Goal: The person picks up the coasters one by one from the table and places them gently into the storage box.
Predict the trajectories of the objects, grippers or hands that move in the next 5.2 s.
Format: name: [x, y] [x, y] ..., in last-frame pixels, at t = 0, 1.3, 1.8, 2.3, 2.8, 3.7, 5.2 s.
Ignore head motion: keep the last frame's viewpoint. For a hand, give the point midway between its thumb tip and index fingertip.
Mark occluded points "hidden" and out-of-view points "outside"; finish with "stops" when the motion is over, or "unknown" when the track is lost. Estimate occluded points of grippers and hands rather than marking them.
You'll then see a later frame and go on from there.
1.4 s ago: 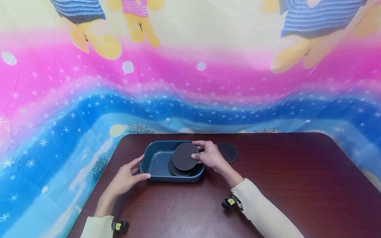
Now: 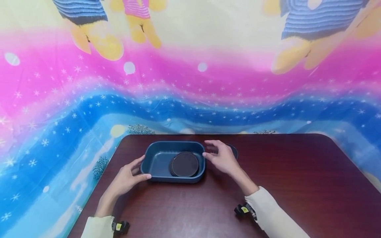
round dark brown coaster: [227, 153] [227, 153] [227, 153] [227, 153] [225, 154] [230, 154] [233, 148]
right hand: [206, 147] [237, 144] [233, 143] [228, 147] [229, 151] [237, 147] [243, 142]

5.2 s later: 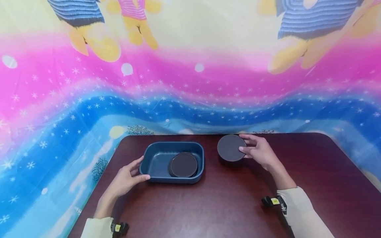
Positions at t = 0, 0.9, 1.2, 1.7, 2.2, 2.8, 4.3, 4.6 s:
round dark brown coaster: [232, 148] [228, 148] [225, 148] [221, 151] [215, 152] [207, 153] [193, 155] [190, 155]
right hand: [242, 142] [238, 142] [236, 142] [231, 145] [225, 147] [217, 147] [202, 148] [199, 148]

